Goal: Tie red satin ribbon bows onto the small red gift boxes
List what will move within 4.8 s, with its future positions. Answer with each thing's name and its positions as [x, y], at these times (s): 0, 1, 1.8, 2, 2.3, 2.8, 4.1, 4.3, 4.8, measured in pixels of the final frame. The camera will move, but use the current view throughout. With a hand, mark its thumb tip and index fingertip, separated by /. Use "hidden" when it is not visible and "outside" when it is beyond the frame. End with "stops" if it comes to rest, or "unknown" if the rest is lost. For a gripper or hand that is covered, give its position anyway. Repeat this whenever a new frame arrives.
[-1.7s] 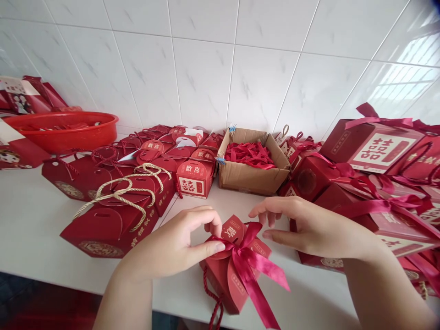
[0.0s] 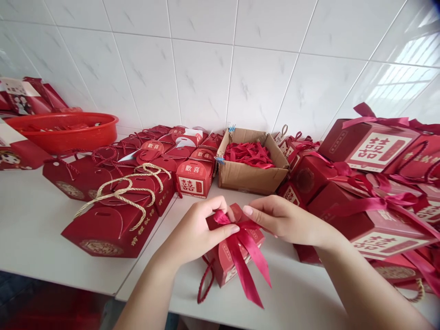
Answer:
small red gift box with cord handle: [232, 247] [230, 246] [227, 243] [227, 244] [227, 243] [229, 241] [232, 243] [230, 241] [297, 308]
red satin ribbon bow: [236, 229] [233, 228] [233, 222] [232, 223] [231, 223] [234, 219] [235, 224] [235, 223] [294, 282]
left hand: [237, 226]/[230, 224] [240, 226]/[228, 226] [234, 211]/[226, 226] [232, 212]/[214, 226] [231, 210]/[212, 226] [232, 208]/[223, 225] [225, 197]/[228, 214] [213, 187]/[224, 198] [197, 171]/[209, 185]
right hand: [244, 211]/[260, 232] [237, 200]/[260, 220] [232, 226]/[249, 224] [232, 224]/[244, 225] [233, 225]/[246, 225] [232, 211]/[253, 220] [271, 242]/[235, 195] [268, 275]/[226, 200] outside/[313, 262]

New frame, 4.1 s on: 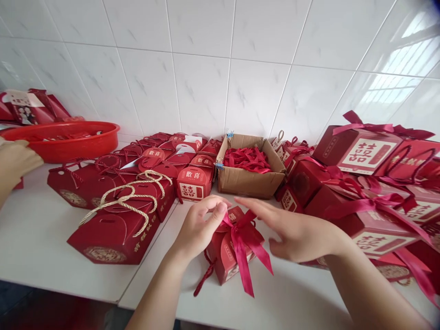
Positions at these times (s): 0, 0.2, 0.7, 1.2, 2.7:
small red gift box with cord handle: [232, 246] [231, 244] [294, 305] outside [415, 151]
red satin ribbon bow: [235, 227] [235, 226] [292, 280] outside [421, 132]
left hand: [225, 202]/[228, 218] [214, 192]/[225, 203] [199, 177]/[210, 190] [212, 178]/[216, 190] [207, 181]/[206, 186]
right hand: [270, 244]/[235, 200] [268, 277]/[226, 205] outside/[308, 261] outside [390, 154]/[407, 135]

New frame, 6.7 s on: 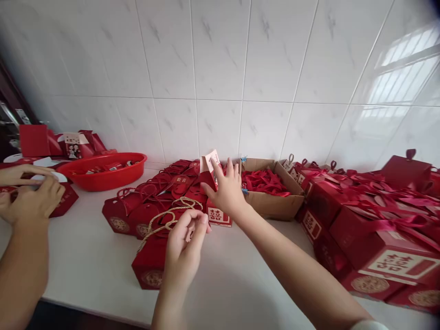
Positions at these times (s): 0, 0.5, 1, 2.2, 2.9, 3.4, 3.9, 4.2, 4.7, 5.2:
red and white gift box with cartoon couple: [210, 171] [214, 160] [266, 250] [280, 268] [289, 270] [286, 270] stops
left hand: [209, 216]/[208, 224] [203, 237]/[206, 247] [230, 211]/[228, 204] [272, 238]/[269, 241] [283, 240]/[284, 237] [281, 237]/[281, 233] [282, 240]/[284, 238] [281, 240]/[283, 240] [283, 240]/[286, 237] [281, 241]/[288, 247]
right hand: [206, 180]/[214, 160] [227, 155]/[230, 144] [274, 221]/[280, 224] [286, 208]/[276, 212] [287, 228]/[267, 220] [290, 189]/[278, 175] [283, 217]/[269, 218] [286, 200]/[274, 196] [273, 210]/[274, 207] [289, 191]/[283, 181]

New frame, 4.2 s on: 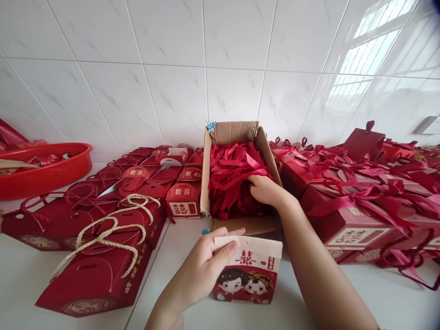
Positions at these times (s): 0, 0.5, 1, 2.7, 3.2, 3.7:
red and white gift box with cartoon couple: [247, 270] [247, 270] [246, 273] [242, 277] stops
left hand: [239, 239]/[246, 233] [241, 240]/[248, 230] [239, 241]/[250, 242] [239, 241]/[251, 232] [238, 242]/[248, 233] [238, 242]/[245, 229]
right hand: [253, 187]/[242, 184] [241, 199]/[243, 194] [255, 177]/[251, 166] [254, 207]/[257, 204] unknown

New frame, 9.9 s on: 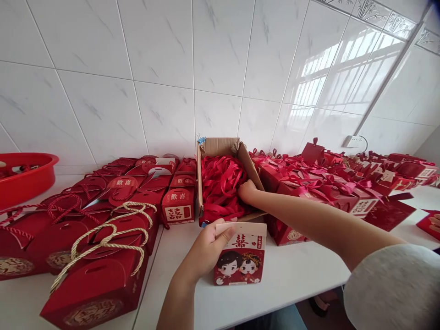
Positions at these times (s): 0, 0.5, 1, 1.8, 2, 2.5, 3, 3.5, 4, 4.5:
red and white gift box with cartoon couple: [240, 254] [240, 254] [240, 254] [207, 250] [203, 267] [210, 273] [213, 250] [215, 227] stops
small gold fastener: hidden hidden hidden [233, 221] hidden hidden hidden [227, 210] [228, 228] [229, 227]
left hand: [239, 227]/[246, 228] [238, 227]/[243, 225] [236, 226]/[240, 220] [199, 233]/[196, 239] [194, 249]/[194, 255] [198, 261]/[199, 265] [205, 234]/[201, 233] [214, 227]/[216, 211] [215, 230]/[222, 228] [211, 231]/[221, 230]

